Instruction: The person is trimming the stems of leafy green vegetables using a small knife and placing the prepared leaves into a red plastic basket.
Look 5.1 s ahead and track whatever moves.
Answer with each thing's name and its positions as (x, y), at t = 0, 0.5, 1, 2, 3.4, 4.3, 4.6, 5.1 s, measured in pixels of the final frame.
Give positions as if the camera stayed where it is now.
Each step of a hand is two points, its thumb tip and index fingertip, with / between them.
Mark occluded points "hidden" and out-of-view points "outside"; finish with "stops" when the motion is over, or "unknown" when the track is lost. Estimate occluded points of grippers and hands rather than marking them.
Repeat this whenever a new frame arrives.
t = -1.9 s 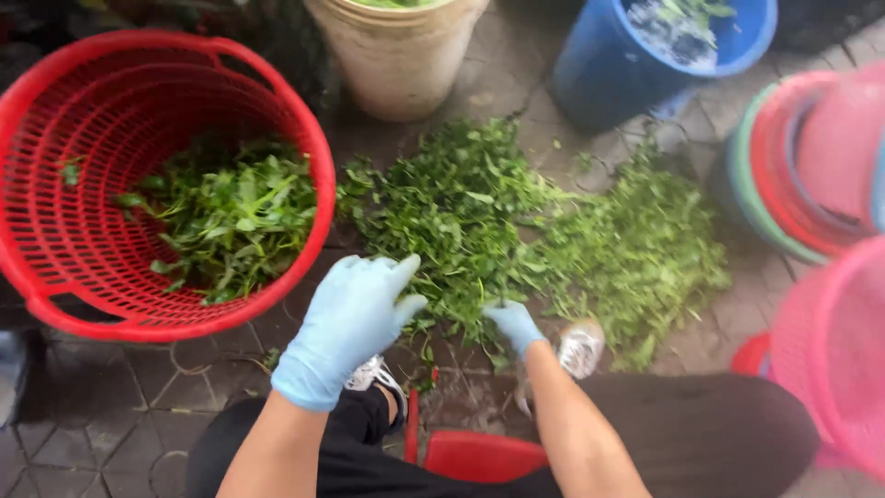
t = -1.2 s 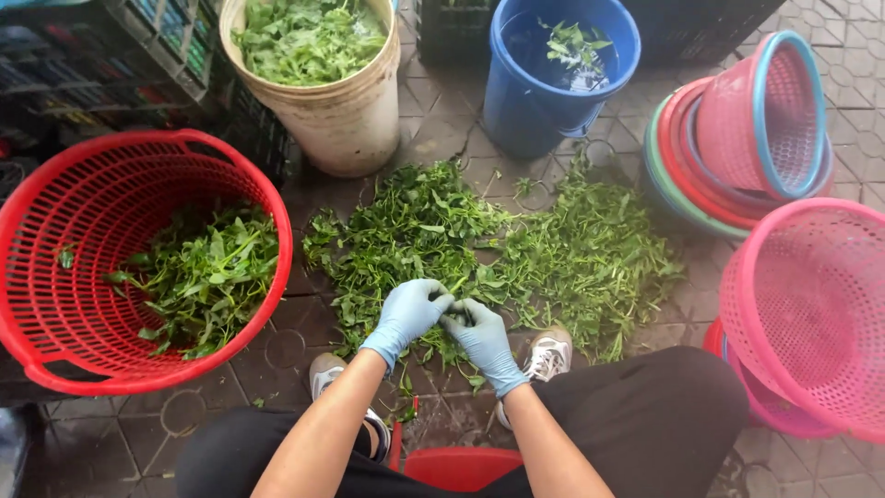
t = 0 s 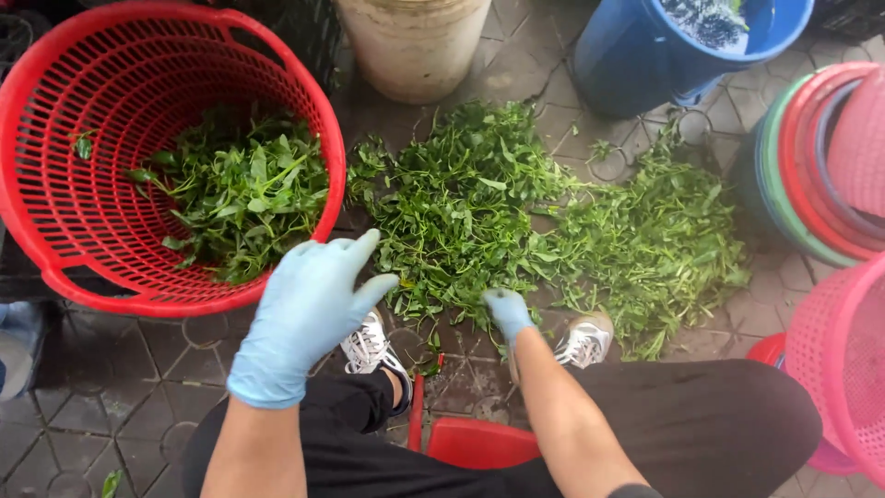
red plastic basket: (169, 159) (169, 159) (169, 159) (169, 159) (185, 168) (222, 253) stops
small knife: (532, 305) (533, 283) (523, 339) (496, 347) (516, 332) (532, 322) (522, 318) (524, 340)
handful of trimmed greens: hidden hidden hidden hidden (246, 204) (192, 216) (206, 273) (257, 240)
left hand: (392, 279)/(378, 235) (485, 288)/(484, 271) (494, 284)/(495, 287) (434, 299)/(428, 260) (253, 308)/(247, 305) (199, 249)/(168, 222) (167, 289)/(135, 255) (269, 251)/(249, 269)
right hand: (480, 294)/(484, 294) (511, 270)/(510, 270) (519, 266)/(507, 260) (460, 315)/(465, 312) (528, 268)/(516, 278) (535, 285)/(525, 290) (529, 280)/(506, 284) (520, 299)/(510, 302)

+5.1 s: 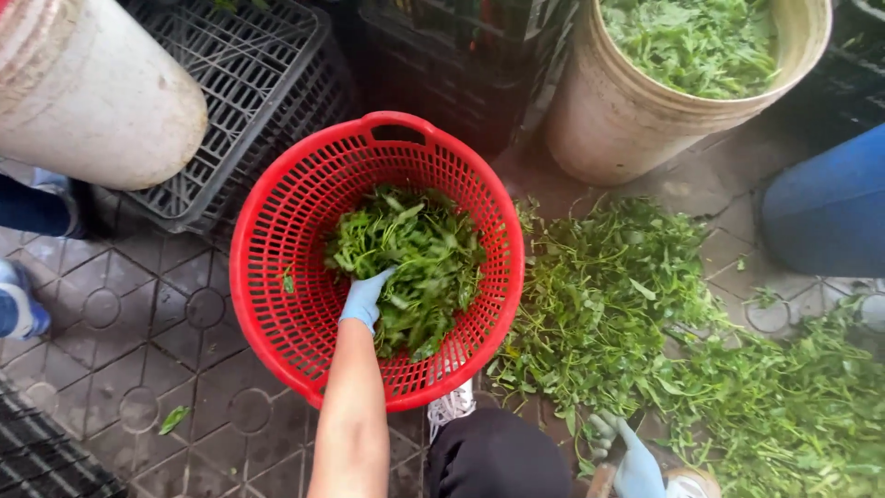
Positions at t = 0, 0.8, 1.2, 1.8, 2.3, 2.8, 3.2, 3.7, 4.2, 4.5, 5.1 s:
red plastic basket: (378, 261) (374, 244) (385, 194) stops
small knife: (608, 463) hidden hidden (701, 471) (672, 479) (653, 454) (640, 439) (662, 459) (647, 488) (670, 478) (640, 482)
handful of trimmed greens: (390, 252) (407, 253) (418, 215) hidden hidden hidden hidden hidden hidden hidden hidden
leafy green sprig: hidden hidden (543, 337) (659, 412) (648, 412) hidden hidden hidden hidden hidden hidden
leafy green sprig: hidden hidden hidden hidden hidden hidden (613, 396) (641, 414) (624, 390) (640, 392) (661, 363)
left hand: (397, 267)/(368, 273) (387, 408)/(368, 370) (358, 349)/(325, 309) (642, 413)/(632, 398) (630, 409)/(632, 418) (538, 330)/(511, 307) (611, 376)/(607, 354) (631, 403)/(620, 395) (614, 382)/(607, 376) (635, 392)/(626, 387) (649, 353)/(640, 351)
right hand: (621, 418)/(603, 413) (557, 338)/(546, 332) (548, 346)/(544, 344) (672, 424)/(679, 411) (755, 412)/(732, 404) (601, 357)/(600, 371) (640, 390)/(647, 394) (615, 440)/(628, 428) (669, 411)/(665, 382) (761, 424)/(717, 410) (671, 421)/(663, 389)

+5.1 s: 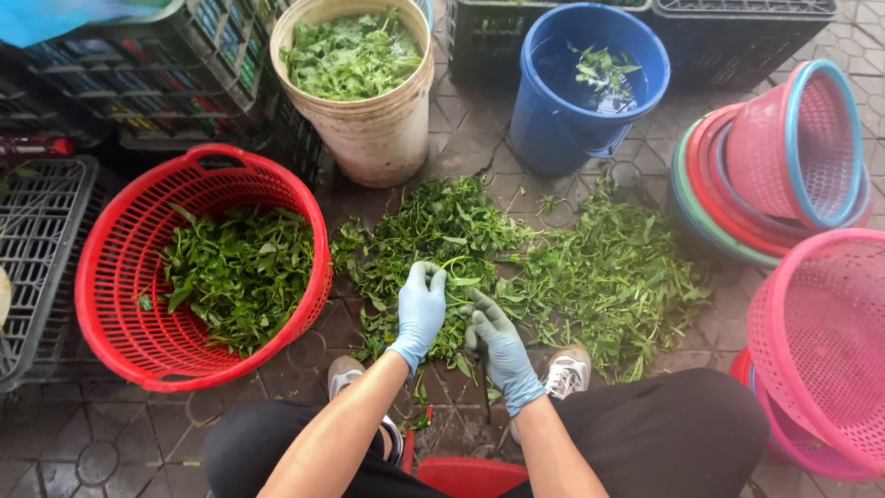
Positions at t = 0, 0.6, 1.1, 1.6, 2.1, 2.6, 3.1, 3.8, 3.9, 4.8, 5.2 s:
small knife: (483, 367) (513, 345) (507, 327) (502, 309) (516, 317) (505, 347) (495, 377) (537, 334) (521, 354) (479, 321) hidden
leafy green sprig: (455, 277) (248, 248) hidden hidden hidden hidden hidden hidden hidden hidden hidden
leafy green sprig: hidden hidden hidden (447, 282) (458, 306) (464, 275) (419, 253) (393, 277) (295, 258) hidden hidden
left hand: (442, 275)/(439, 277) (233, 253)/(229, 252) (327, 298)/(315, 263) (396, 293)/(399, 272) (420, 304)/(421, 293) (462, 289)/(459, 284) (423, 262)/(431, 264) (375, 293)/(368, 291) (305, 278)/(286, 263) (437, 309)/(426, 303) (430, 305)/(425, 305)
right hand: (475, 311)/(469, 294) (535, 295)/(525, 296) (471, 310)/(474, 315) (476, 305)/(480, 302) (494, 291)/(499, 296) (447, 314)/(463, 296) (482, 305)/(477, 334) (578, 278)/(563, 288) (551, 309)/(538, 311) (461, 296)/(454, 281) (467, 304)/(460, 293)

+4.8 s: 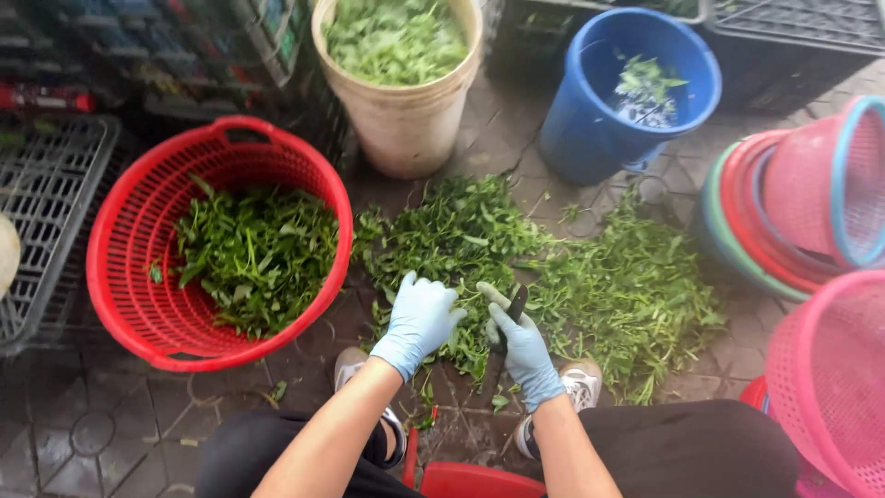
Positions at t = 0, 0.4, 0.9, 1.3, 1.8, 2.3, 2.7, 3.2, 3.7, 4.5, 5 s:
small knife: (506, 329) hidden hidden hidden (507, 356) (490, 366) (525, 355) hidden hidden (472, 324) (482, 338)
leafy green sprig: (469, 302) (462, 295) (311, 250) hidden hidden hidden hidden hidden hidden hidden hidden
leafy green sprig: hidden hidden hidden (476, 349) (479, 314) (464, 301) (344, 282) hidden hidden hidden hidden
leafy green sprig: hidden hidden hidden hidden hidden hidden hidden hidden hidden (442, 316) (466, 304)
left hand: (462, 311)/(451, 305) (454, 306)/(449, 306) (302, 263)/(267, 269) (393, 289)/(382, 259) (480, 308)/(477, 309) (463, 319)/(460, 319) (344, 275)/(328, 281) (354, 304)/(335, 265) (389, 326)/(376, 277) (402, 311)/(387, 271) (474, 318)/(464, 309)
right hand: (490, 302)/(484, 285) (498, 312)/(488, 299) (505, 332)/(504, 333) (473, 355)/(476, 354) (476, 319)/(480, 313) (475, 309)/(475, 303) (564, 312)/(550, 316) (487, 296)/(506, 295) (506, 318)/(517, 310) (447, 327)/(451, 327) (447, 340)/(459, 328)

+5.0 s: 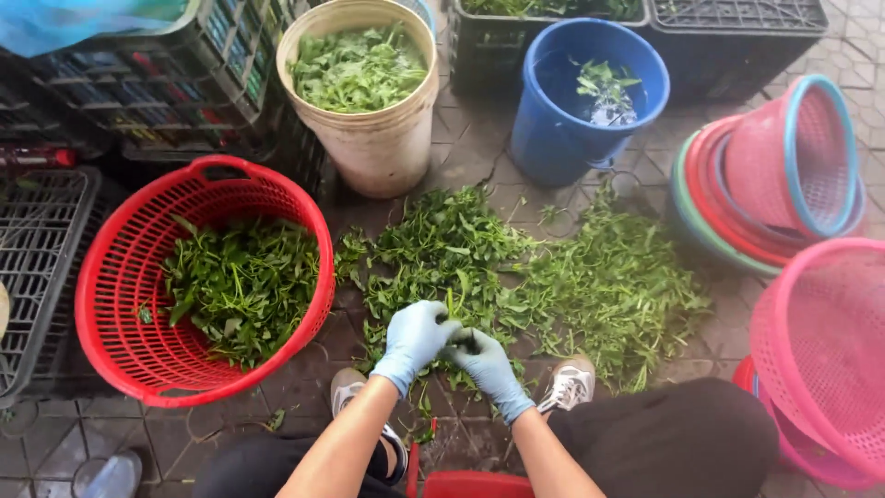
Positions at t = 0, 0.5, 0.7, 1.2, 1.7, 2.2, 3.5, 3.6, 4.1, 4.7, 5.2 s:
small knife: (472, 345) (484, 361) (490, 369) (512, 374) (471, 349) (494, 354) (489, 355) (490, 353) (520, 360) (495, 341) (503, 346)
leafy green sprig: (452, 313) (452, 307) (466, 308) (276, 271) hidden hidden hidden hidden hidden hidden hidden
leafy green sprig: hidden hidden hidden hidden (436, 319) (460, 303) (323, 273) (315, 280) (276, 270) hidden hidden
leafy green sprig: hidden hidden hidden hidden hidden hidden hidden hidden hidden (451, 329) (470, 311)
left hand: (460, 325)/(450, 318) (447, 321)/(444, 321) (458, 317)/(451, 314) (306, 278)/(276, 266) (380, 301)/(380, 283) (446, 314)/(443, 312) (300, 282)/(299, 283) (293, 284)/(293, 283) (241, 283)/(204, 258) (385, 312)/(384, 284) (462, 312)/(455, 316)
right hand: (437, 350)/(448, 337) (453, 311)/(461, 292) (467, 312)/(468, 302) (532, 322)/(534, 331) (449, 318)/(451, 321) (506, 294)/(468, 308) (460, 327)/(466, 329) (462, 324)/(468, 328) (525, 307)/(530, 300) (471, 332)/(474, 331) (520, 292)/(478, 297)

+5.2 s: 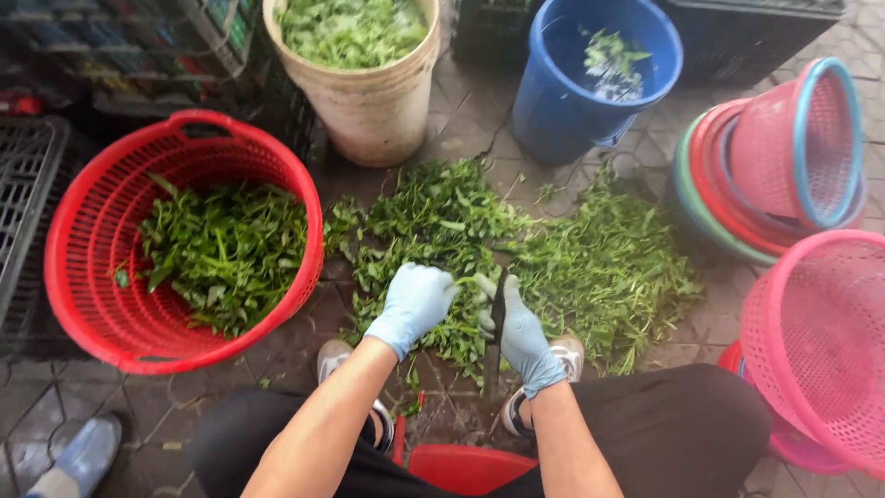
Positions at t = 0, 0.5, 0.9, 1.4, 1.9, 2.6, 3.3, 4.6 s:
small knife: (496, 325) (492, 324) (489, 324) (483, 320) hidden hidden (526, 354) (501, 349)
leafy green sprig: (463, 288) (279, 247) hidden hidden hidden hidden hidden hidden
leafy green sprig: hidden hidden (454, 322) (451, 288) (460, 292) (473, 302) (450, 258) (280, 231)
left hand: (455, 289)/(448, 293) (295, 278)/(262, 266) (374, 275)/(360, 257) (454, 303)/(449, 303) (459, 309)/(456, 310) (469, 307)/(469, 304) (469, 270)/(468, 257) (279, 257)/(263, 235)
right hand: (517, 271)/(472, 274) (462, 320)/(469, 313) (467, 329)/(472, 330) (459, 302)/(459, 315) (461, 295)/(460, 283) (461, 305)/(468, 299) (534, 280)/(535, 279) (518, 284)/(503, 291)

